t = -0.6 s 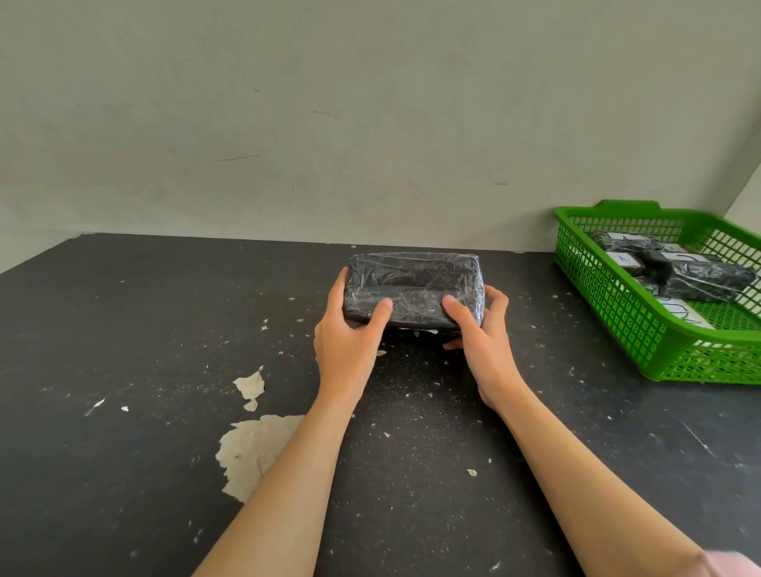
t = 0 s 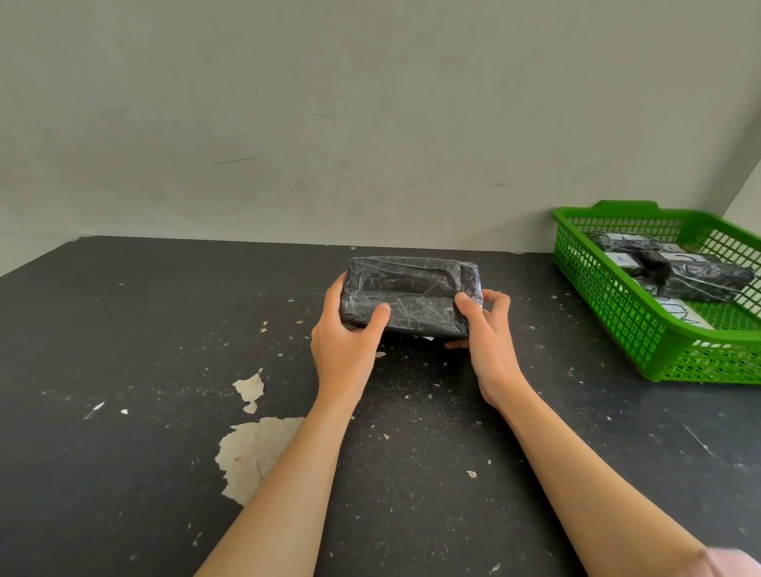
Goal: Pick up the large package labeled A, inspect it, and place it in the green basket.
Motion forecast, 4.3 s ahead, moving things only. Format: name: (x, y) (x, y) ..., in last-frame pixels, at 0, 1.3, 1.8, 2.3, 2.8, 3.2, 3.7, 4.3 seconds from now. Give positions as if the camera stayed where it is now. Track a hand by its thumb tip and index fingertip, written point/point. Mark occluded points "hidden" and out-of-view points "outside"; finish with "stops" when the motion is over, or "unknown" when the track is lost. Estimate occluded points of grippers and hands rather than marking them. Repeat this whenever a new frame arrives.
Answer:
large black plastic-wrapped package labeled A: (411, 295) (418, 292) (396, 294) (401, 288) (420, 299) (406, 283) (394, 285) (400, 287)
left hand: (383, 303)/(351, 269) (409, 303)/(409, 285) (372, 282)/(361, 266) (390, 288)/(367, 258) (346, 285)/(354, 272) (365, 287)/(344, 267) (355, 275)/(365, 263) (384, 289)/(368, 268)
right hand: (459, 290)/(471, 287) (429, 303)/(447, 267) (390, 333)/(419, 268) (391, 331)/(415, 270) (452, 295)/(464, 284) (443, 293)/(453, 253) (386, 323)/(402, 277) (414, 305)/(441, 261)

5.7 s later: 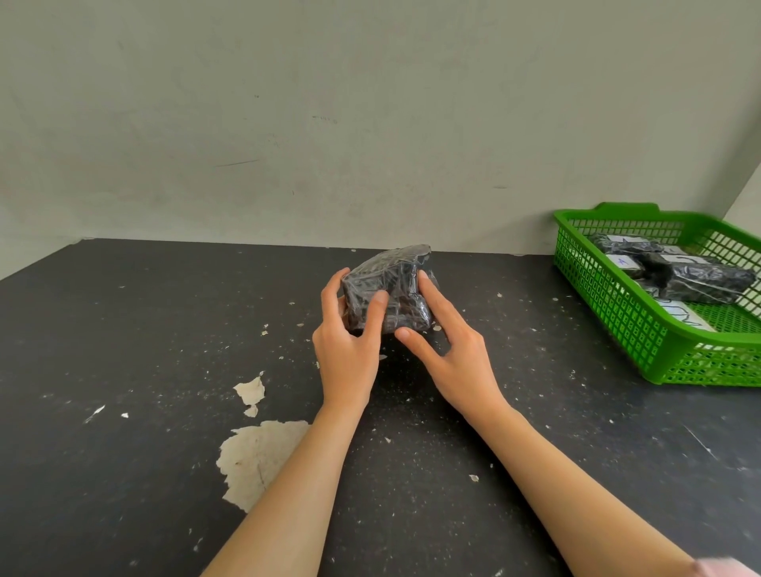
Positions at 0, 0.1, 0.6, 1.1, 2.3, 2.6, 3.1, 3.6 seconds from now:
large black plastic-wrapped package labeled A: (389, 289) (392, 289) (430, 278) (651, 175) (708, 295) (728, 299) (720, 304) (706, 299)
left hand: (385, 293)/(351, 264) (376, 291)/(352, 263) (429, 322)/(439, 286) (643, 187)/(639, 161) (645, 286)/(623, 263) (645, 287)/(633, 273) (645, 282)/(646, 280) (642, 283)/(643, 278)
right hand: (398, 330)/(422, 271) (400, 328)/(423, 268) (475, 286)/(449, 292) (685, 196)/(666, 210) (760, 279)/(750, 264) (759, 296)/(732, 270) outside (744, 303)/(753, 291)

